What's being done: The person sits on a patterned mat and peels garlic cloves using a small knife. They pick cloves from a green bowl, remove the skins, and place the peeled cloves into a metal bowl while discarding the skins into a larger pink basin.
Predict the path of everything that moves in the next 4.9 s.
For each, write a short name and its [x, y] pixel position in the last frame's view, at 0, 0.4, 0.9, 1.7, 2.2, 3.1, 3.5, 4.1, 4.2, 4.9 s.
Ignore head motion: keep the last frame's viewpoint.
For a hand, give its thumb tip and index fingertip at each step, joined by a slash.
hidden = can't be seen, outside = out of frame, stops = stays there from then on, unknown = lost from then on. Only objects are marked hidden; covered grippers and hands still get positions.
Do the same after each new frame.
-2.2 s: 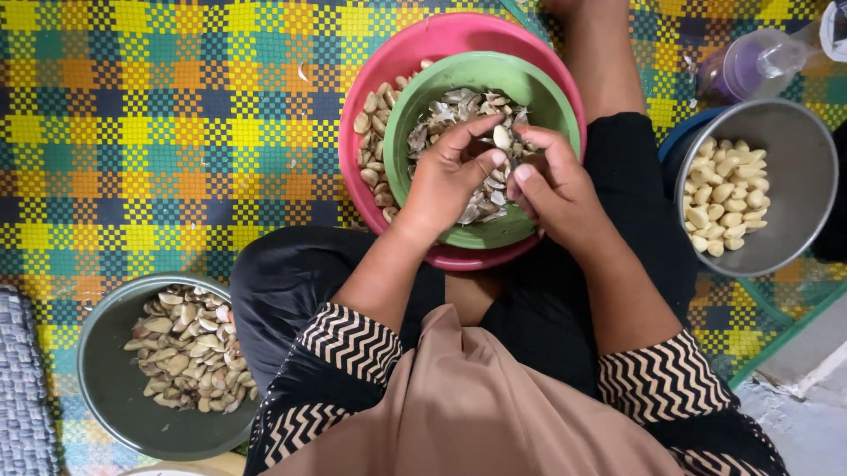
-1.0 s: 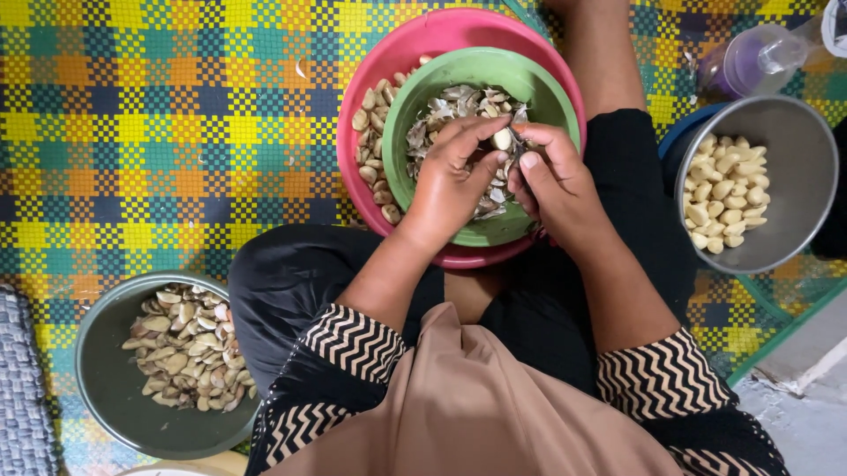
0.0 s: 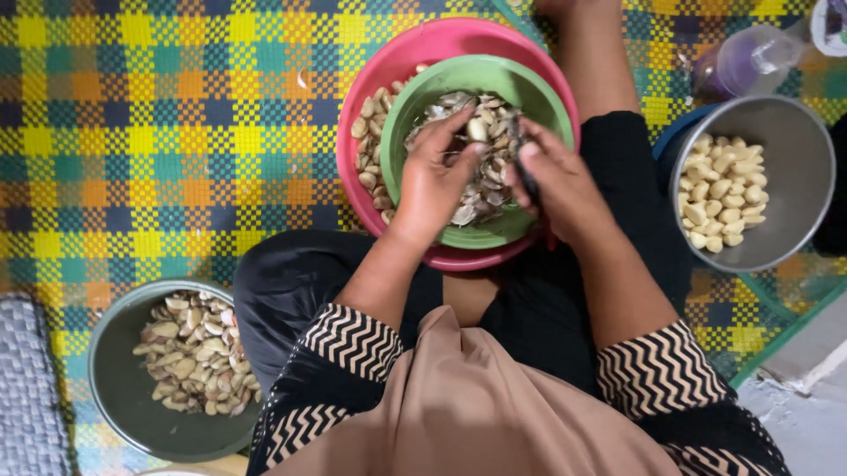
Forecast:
small knife with black and red handle: [525, 172] hidden hidden [600, 118] [562, 134] [516, 159] [501, 160] [501, 160] [497, 160] [492, 163]
pale garlic clove: [478, 130] [617, 121] hidden hidden hidden hidden hidden hidden hidden hidden
left hand: [481, 147]/[469, 108] [610, 143]/[631, 96] [678, 85]/[707, 15] [437, 145]/[451, 124] [451, 178]/[456, 174] [469, 139]/[469, 107] [481, 148]/[479, 115] [469, 140]/[472, 113] [472, 142]/[471, 118] [472, 154]/[468, 130]
right hand: [527, 148]/[518, 120] [493, 142]/[489, 132] [529, 163]/[520, 161] [568, 116]/[563, 107] [531, 146]/[533, 122] [521, 150]/[513, 113] [510, 169]/[506, 125] [509, 164]/[506, 122] [503, 165]/[505, 122] [502, 168]/[500, 126]

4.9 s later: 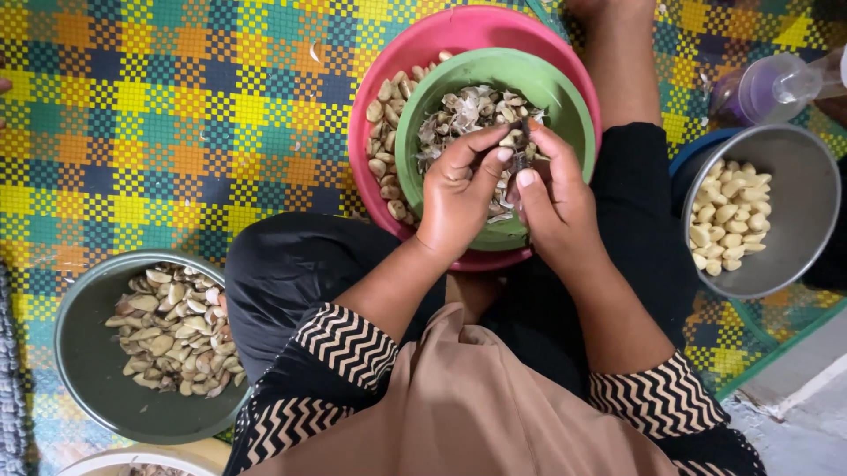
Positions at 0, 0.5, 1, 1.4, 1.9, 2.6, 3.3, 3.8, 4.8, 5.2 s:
left hand: [502, 153]/[502, 127] [498, 147]/[499, 124] [501, 140]/[500, 113] [511, 150]/[511, 111] [511, 146]/[520, 127] [507, 143]/[515, 133] [506, 147]/[508, 124] [496, 137]/[509, 120] [495, 138]/[511, 122] [495, 140]/[511, 128]
right hand: [531, 171]/[535, 127] [531, 175]/[529, 128] [539, 176]/[534, 129] [538, 174]/[537, 131] [543, 172]/[546, 119] [534, 171]/[534, 132] [541, 162]/[525, 141] [531, 177]/[536, 119] [532, 176]/[530, 136] [535, 175]/[527, 141]

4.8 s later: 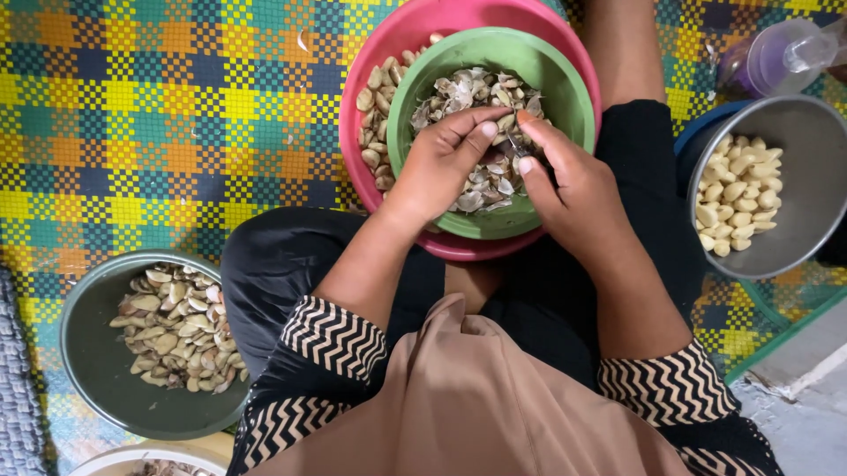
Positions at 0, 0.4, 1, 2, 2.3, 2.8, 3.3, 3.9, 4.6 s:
small knife with black and red handle: [519, 153] [523, 148] [528, 149] [534, 147] [546, 139] [524, 153] [530, 154] [523, 159] [523, 160]
left hand: [486, 122]/[503, 104] [485, 125]/[502, 111] [483, 123]/[502, 113] [506, 148]/[514, 119] [499, 137]/[507, 105] [500, 132]/[506, 100] [503, 141]/[508, 105] [505, 144]/[516, 116] [508, 145]/[518, 120]
right hand: [526, 160]/[522, 118] [529, 160]/[520, 124] [530, 160]/[519, 128] [541, 157]/[531, 126] [552, 144]/[543, 117] [533, 163]/[526, 126] [538, 163]/[532, 126] [532, 169]/[529, 127] [531, 171]/[530, 129]

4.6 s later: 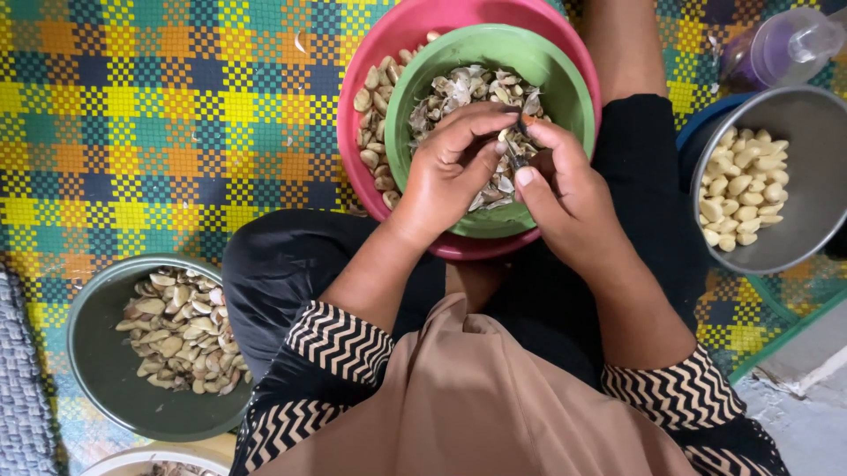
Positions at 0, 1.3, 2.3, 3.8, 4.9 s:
small knife with black and red handle: [519, 159] [529, 159] [546, 134] hidden [606, 455]
garlic clove with tan skin: [504, 135] [499, 127] [485, 114] hidden hidden
large pink basin: [468, 126] [468, 126] [468, 126] [467, 141] [426, 34]
light green bowl: [490, 131] [490, 131] [490, 131] [489, 143] [444, 51]
left hand: [503, 145]/[512, 119] [500, 142]/[497, 107] [477, 122]/[482, 90] [360, 106]/[348, 98] [321, 89]/[278, 98]
right hand: [527, 169]/[525, 127] [538, 162]/[524, 128] [555, 133]/[540, 112] [582, 197]/[574, 175] [585, 439]/[587, 380]

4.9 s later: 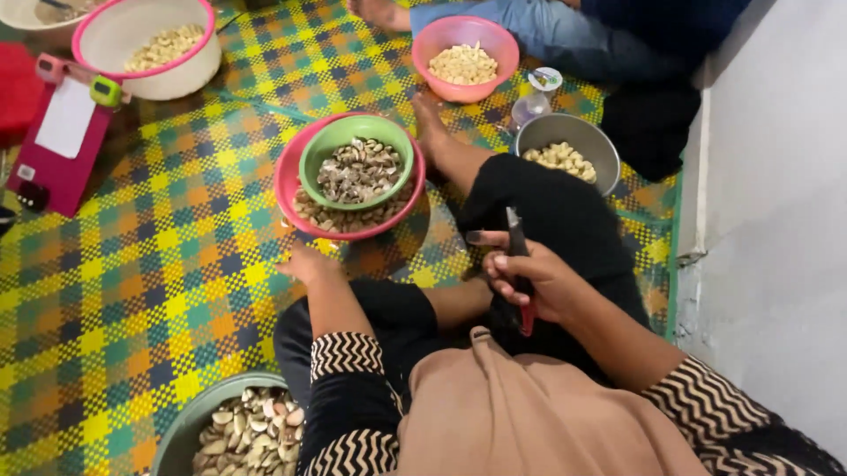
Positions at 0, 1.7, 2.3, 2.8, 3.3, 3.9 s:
small knife with black and red handle: [517, 268] [736, 258] [623, 172] [641, 170] [596, 168] [553, 179]
large pink basin: [349, 176] [349, 176] [349, 195] [362, 192] [438, 230] [440, 221]
light green bowl: [356, 163] [356, 163] [355, 180] [370, 180] [448, 223] [451, 218]
left hand: [299, 229]/[275, 250] [165, 306]/[112, 296] [402, 243]/[394, 222] [425, 247]/[422, 231] [471, 310]/[478, 293] [475, 231]/[480, 225]
right hand: [495, 260]/[481, 238] [828, 170]/[778, 150] [603, 157]/[598, 124] [632, 153]/[615, 133] [582, 163]/[568, 147] [538, 166]/[533, 158]

